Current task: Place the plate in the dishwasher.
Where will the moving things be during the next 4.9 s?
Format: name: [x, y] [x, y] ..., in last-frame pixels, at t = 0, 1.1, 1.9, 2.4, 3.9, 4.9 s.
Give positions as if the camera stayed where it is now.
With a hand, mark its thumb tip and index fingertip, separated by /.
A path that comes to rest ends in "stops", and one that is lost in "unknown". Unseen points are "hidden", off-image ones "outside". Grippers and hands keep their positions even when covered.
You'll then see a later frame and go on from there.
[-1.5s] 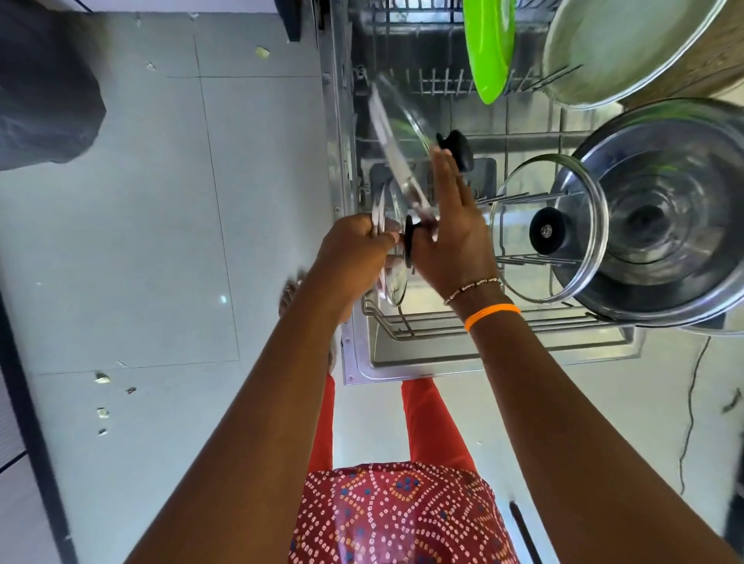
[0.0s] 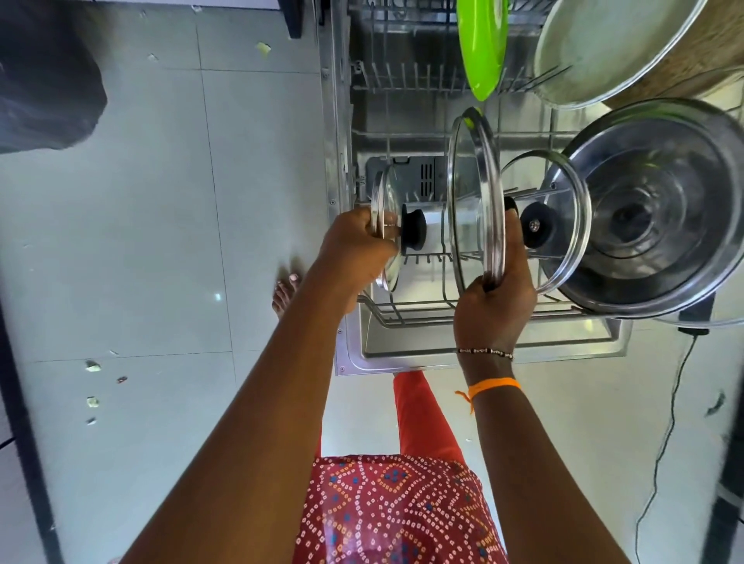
large glass lid with black knob: [479, 200] [448, 196] [474, 206] [461, 195] stops
small glass lid with black knob: [388, 228] [409, 226] [388, 227] [383, 226] [396, 229] [392, 220]
left hand: [395, 246]/[405, 218] [436, 249]/[426, 228] [394, 251]/[408, 223] [388, 251]/[398, 231] [385, 228]/[396, 222] [386, 217]/[390, 222]
right hand: [487, 295]/[516, 214] [417, 187]/[451, 128] [471, 293]/[502, 216] [457, 276]/[488, 206] [378, 281]/[413, 241] [385, 280]/[416, 236]

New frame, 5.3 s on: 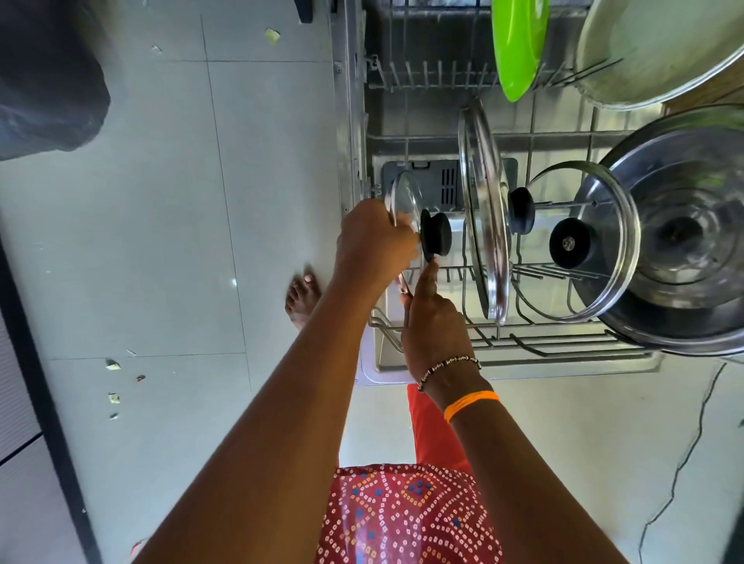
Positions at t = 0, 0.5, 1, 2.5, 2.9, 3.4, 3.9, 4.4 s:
small glass lid with black knob: [408, 230] [406, 228] [416, 245] stops
left hand: [411, 227]/[410, 229] [426, 226]/[402, 227] [341, 297]/[347, 290] unknown
right hand: [409, 292]/[436, 249] [410, 294]/[437, 248] [393, 310]/[385, 290] unknown

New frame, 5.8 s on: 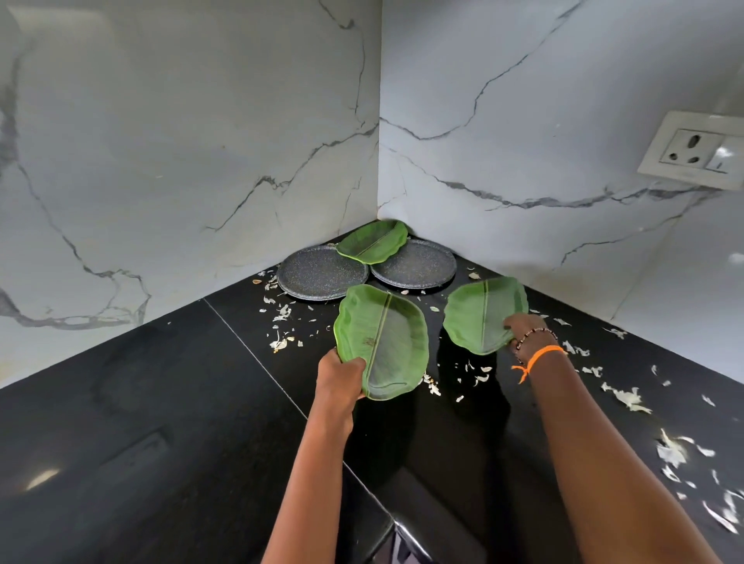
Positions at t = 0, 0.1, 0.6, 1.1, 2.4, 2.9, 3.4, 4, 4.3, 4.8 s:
green leaf-shaped plate: [381, 341] [382, 343] [418, 381] outside hidden hidden outside outside outside hidden
green leaf-shaped plate: [485, 314] [494, 305] [512, 374] outside hidden outside outside stops
left hand: [361, 366]/[369, 352] [366, 374]/[368, 354] [380, 415]/[391, 380] outside unknown
right hand: [504, 322]/[502, 320] [511, 318]/[518, 320] [560, 447]/[553, 416] outside unknown

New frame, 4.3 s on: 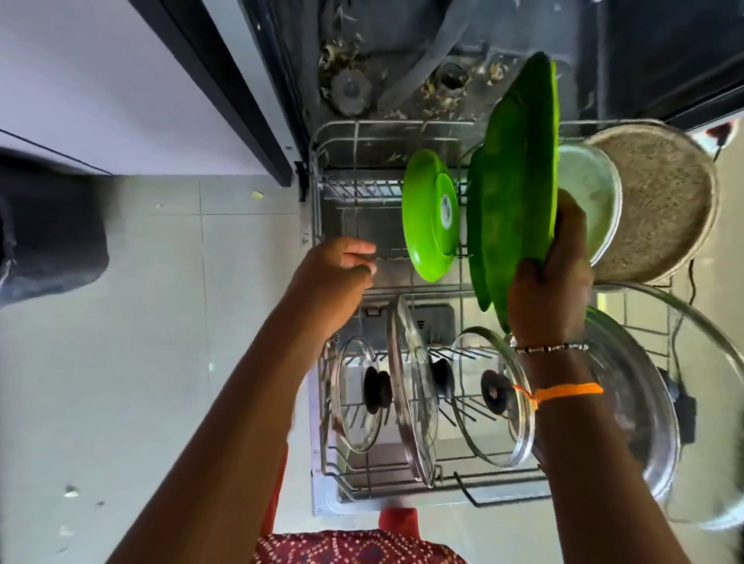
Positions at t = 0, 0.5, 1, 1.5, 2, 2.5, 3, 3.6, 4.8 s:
green leaf-shaped plate: [520, 186] [530, 182] [349, 145] [350, 191] [363, 202] [366, 204] [357, 239] [357, 239] hidden
left hand: [370, 261]/[379, 243] [374, 277]/[387, 248] [280, 263]/[309, 232] [286, 260]/[311, 239] [301, 264]/[321, 250] [337, 257]/[347, 242] [275, 277]/[298, 268] unknown
right hand: [530, 269]/[550, 195] [529, 280]/[558, 194] [344, 232]/[370, 168] [348, 250]/[368, 197] [368, 252]/[385, 216] [358, 266]/[386, 234] [312, 256]/[325, 242] unknown

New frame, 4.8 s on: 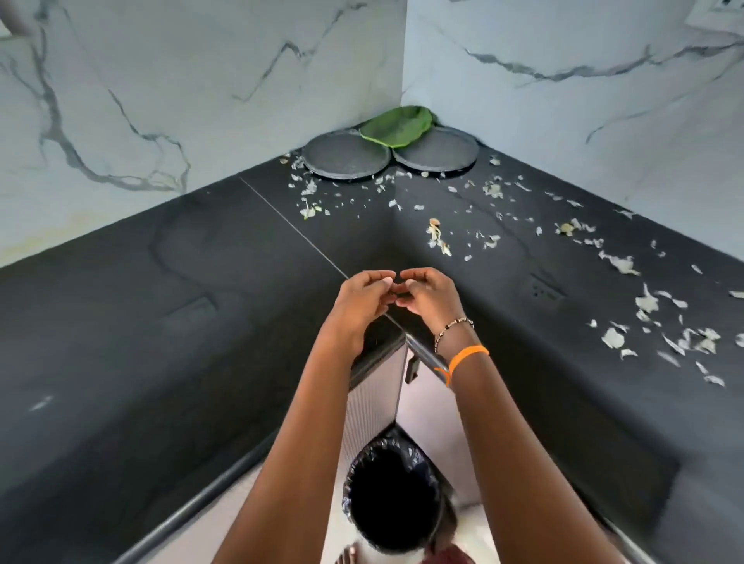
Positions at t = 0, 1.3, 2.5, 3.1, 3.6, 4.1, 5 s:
gray speckled round plate: [345, 155] [345, 155] [362, 138] [465, 184] [523, 278] outside outside
gray speckled round plate: [437, 150] [437, 150] [460, 169] [543, 181] [663, 299] outside hidden
left hand: [386, 279]/[397, 273] [344, 168]/[342, 171] [357, 138]/[355, 132] [457, 173]/[448, 188] [505, 275]/[482, 295] outside unknown
right hand: [410, 284]/[398, 278] [433, 170]/[439, 163] [465, 176]/[465, 174] [564, 206]/[562, 196] [679, 370]/[678, 350] outside unknown

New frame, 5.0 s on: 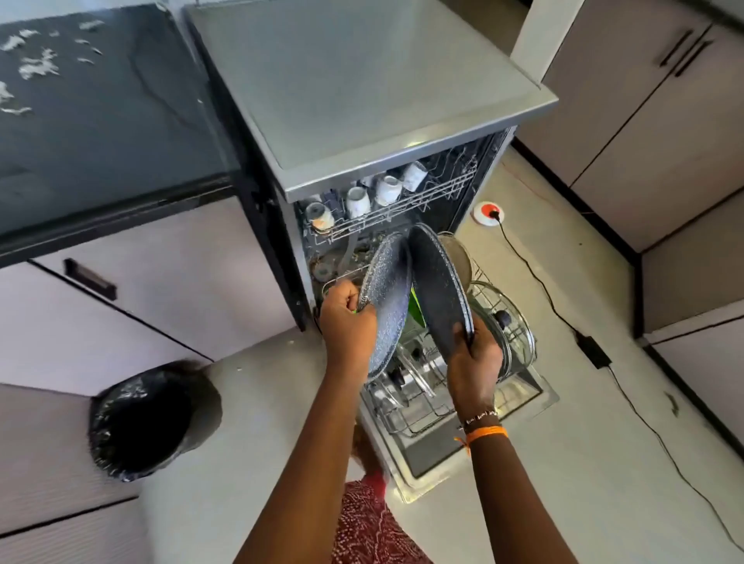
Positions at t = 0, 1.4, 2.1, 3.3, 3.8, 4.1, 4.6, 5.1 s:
gray speckled round plate: [385, 302] [393, 293] [395, 295] [518, 232] [479, 249] [483, 263] [473, 251] [483, 245]
gray speckled round plate: [442, 291] [426, 271] [423, 270] [437, 267] stops
left hand: [364, 311]/[351, 308] [385, 303]/[382, 290] [379, 298]/[374, 292] [478, 283]/[485, 279] [467, 288]/[473, 283] [463, 290]/[470, 285] [461, 291]/[466, 288] [463, 284]/[471, 276]
right hand: [461, 331]/[460, 303] [439, 271]/[436, 264] [434, 274]/[435, 259] [527, 242]/[526, 236] [491, 255]/[483, 247] [490, 258]/[482, 246] [482, 250]/[479, 236] [497, 262]/[486, 258]

